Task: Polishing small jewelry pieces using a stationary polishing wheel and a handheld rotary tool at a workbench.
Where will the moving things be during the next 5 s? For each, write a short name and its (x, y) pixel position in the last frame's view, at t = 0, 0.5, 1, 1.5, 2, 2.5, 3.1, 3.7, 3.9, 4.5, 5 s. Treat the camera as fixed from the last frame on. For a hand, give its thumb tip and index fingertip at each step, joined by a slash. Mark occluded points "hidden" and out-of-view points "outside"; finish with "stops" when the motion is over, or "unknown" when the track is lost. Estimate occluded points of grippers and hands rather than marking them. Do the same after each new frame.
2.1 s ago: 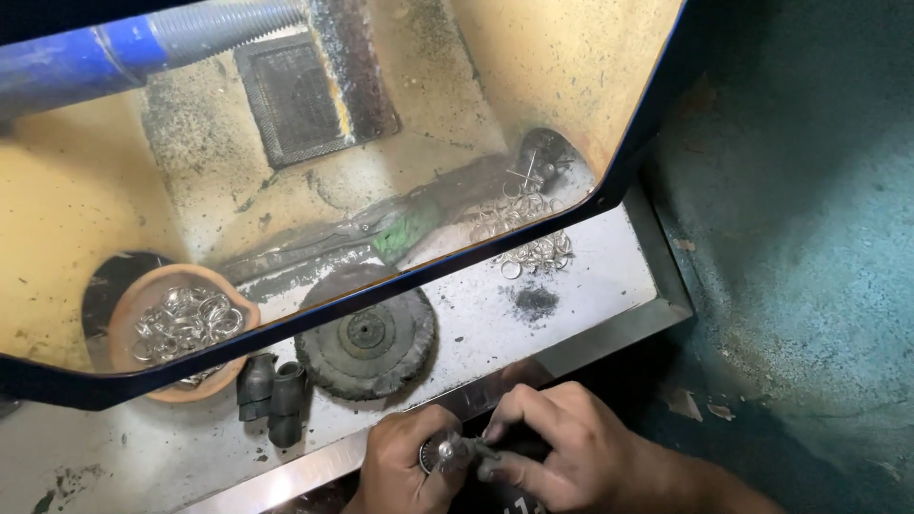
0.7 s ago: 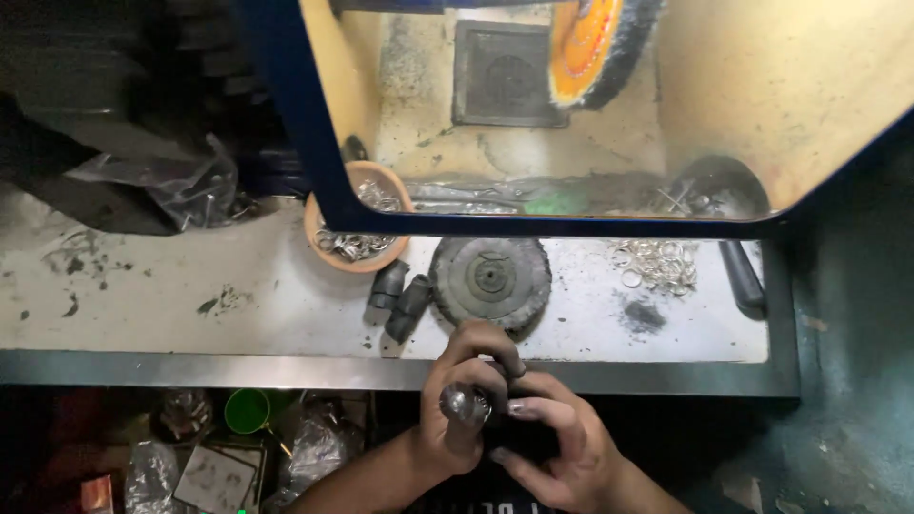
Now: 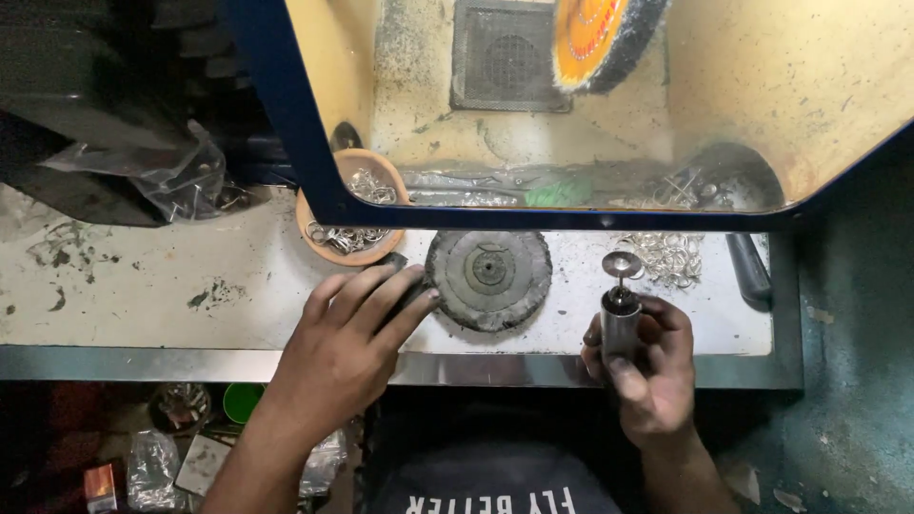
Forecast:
grey handheld rotary tool: (620, 326) (611, 346) (648, 346) (616, 365) (630, 356) (600, 354) (581, 361) (583, 354) (579, 351) (464, 346) (473, 342)
left hand: (390, 333)/(431, 299) (530, 375)/(581, 366) (553, 417)/(549, 351) (488, 392)/(478, 349) (388, 316)/(382, 288) (416, 332)/(412, 289) (393, 336)/(377, 286) (354, 318)/(352, 312) (363, 315)/(365, 332) (407, 403)/(398, 370) (420, 390)/(422, 354)
right hand: (619, 364)/(639, 306) (569, 377)/(577, 332) (592, 371)/(611, 344) (580, 382)/(584, 358) (585, 365)/(596, 349) (570, 371)/(584, 354) (553, 378)/(566, 355) (556, 368)/(566, 339) (551, 366)/(562, 336) (445, 396)/(447, 324) (453, 387)/(456, 314)

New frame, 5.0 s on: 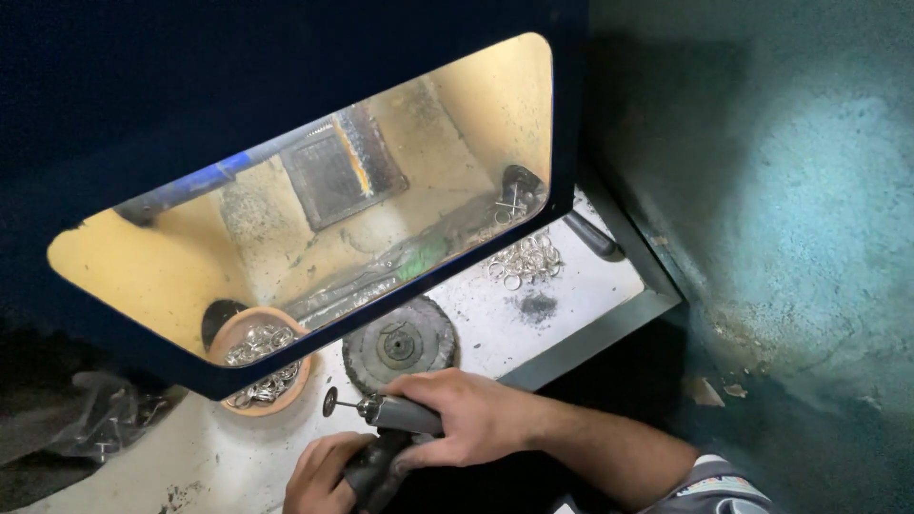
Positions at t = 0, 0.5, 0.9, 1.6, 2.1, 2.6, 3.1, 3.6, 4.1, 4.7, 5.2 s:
grey handheld rotary tool: (403, 415) (465, 400) (575, 326) (563, 283) (544, 265) (526, 261) (517, 279) (451, 337) (476, 314) (451, 343) (466, 331)
silver ring: hidden hidden hidden hidden hidden hidden (494, 295) (433, 371) (459, 338) (433, 372) (441, 376)
left hand: (386, 480)/(377, 447) (385, 452)/(360, 426) (384, 447)/(363, 410) (388, 445)/(371, 410) (384, 445)/(373, 406) (385, 446)/(371, 410) (380, 450)/(355, 408) (389, 451)/(336, 409) (448, 436)/(437, 396) (422, 447)/(390, 401) (428, 413)/(415, 372)
right hand: (399, 464)/(381, 399) (457, 432)/(443, 377) (553, 341)/(565, 305) (543, 297)/(553, 263) (529, 284)/(540, 247) (515, 272)/(530, 253) (502, 308)/(499, 261) (443, 362)/(424, 315) (470, 341)/(456, 294) (444, 372)/(420, 320) (453, 365)/(447, 305)

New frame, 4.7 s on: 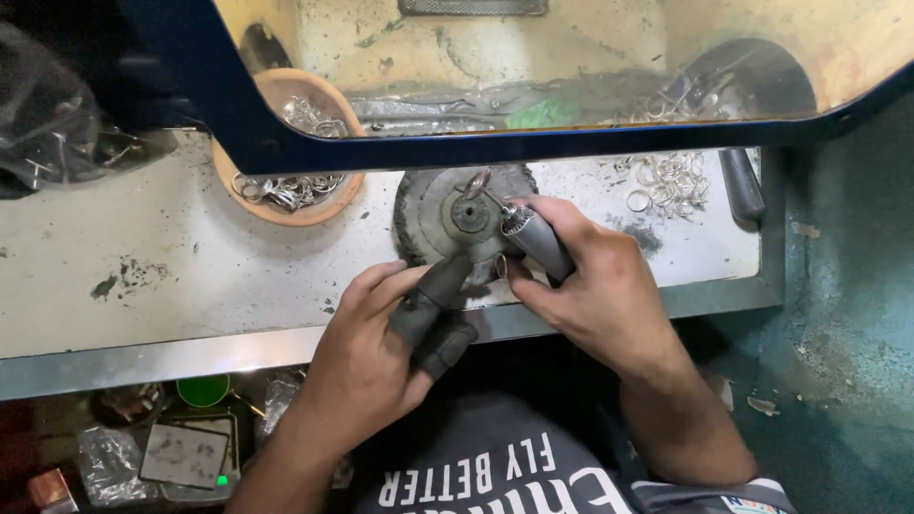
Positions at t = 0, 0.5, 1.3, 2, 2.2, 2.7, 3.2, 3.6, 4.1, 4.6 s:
grey handheld rotary tool: (538, 243) (559, 236) (587, 227) (616, 178) (618, 176) (612, 251) (571, 274) stops
left hand: (453, 342)/(446, 280) (471, 308)/(479, 258) (498, 293)/(494, 257) (512, 294)/(505, 249) (507, 293)/(504, 250) (504, 290)/(489, 261) (483, 292)/(483, 265) (476, 295)/(488, 268) (509, 288)/(497, 261) (510, 286)/(500, 257)
right hand: (513, 272)/(513, 198) (519, 268)/(555, 194) (557, 246)/(609, 191) (596, 182)/(644, 166) (599, 183)/(646, 162) (593, 267)/(625, 233) (539, 282)/(571, 250) (539, 280)/(568, 251) stops

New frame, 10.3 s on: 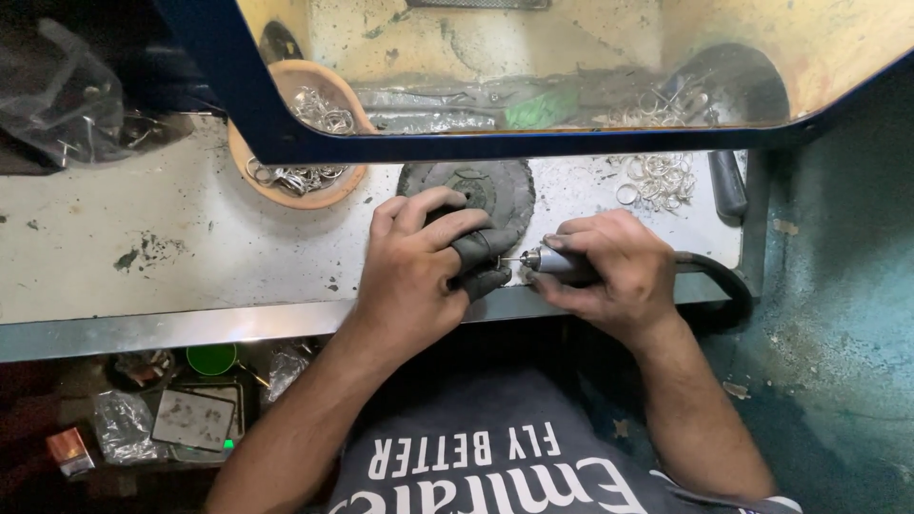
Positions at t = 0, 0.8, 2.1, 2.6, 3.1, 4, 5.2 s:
grey handheld rotary tool: (560, 261) (562, 262) (574, 263) (621, 248) (622, 252) (720, 222) (564, 229)
silver ring: (498, 263) (502, 262) (501, 262) (503, 256) (392, 240) hidden hidden
left hand: (502, 274)/(494, 249) (499, 271)/(492, 252) (502, 273)/(491, 251) (500, 275)/(474, 255) (411, 262)/(376, 212) (457, 298)/(451, 275) (475, 287)/(455, 258)
right hand: (530, 270)/(553, 245) (531, 269)/(556, 244) (544, 270)/(572, 242) (584, 258)/(630, 237) (584, 261)/(628, 234) (670, 214)/(720, 198) (536, 247)/(549, 205)

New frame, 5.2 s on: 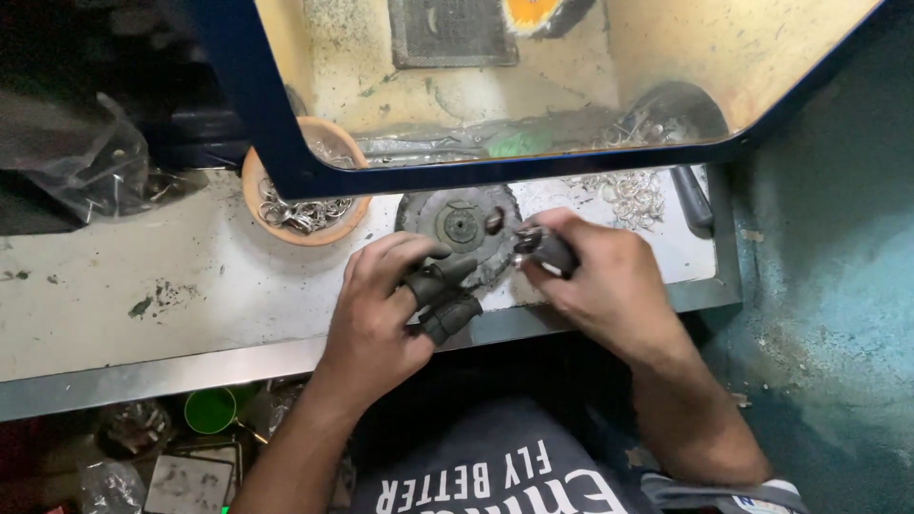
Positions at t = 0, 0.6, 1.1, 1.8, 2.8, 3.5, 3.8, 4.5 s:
grey handheld rotary tool: (548, 250) (534, 233) (566, 235) (574, 197) (572, 200) (562, 274) (551, 276) (548, 275)
silver ring: (518, 261) (492, 277) stops
left hand: (472, 306)/(451, 280) (483, 288)/(470, 273) (488, 291)/(479, 265) (480, 291)/(472, 272) (500, 294)/(478, 264) (482, 288)/(467, 271) (477, 289)/(467, 275) (466, 291)/(469, 273)
right hand: (525, 268)/(533, 229) (494, 270)/(520, 210) (535, 242)/(575, 207) (555, 193)/(590, 190) (550, 189)/(587, 185) (532, 285)/(558, 258) (526, 280)/(546, 256) (526, 282)/(545, 252)

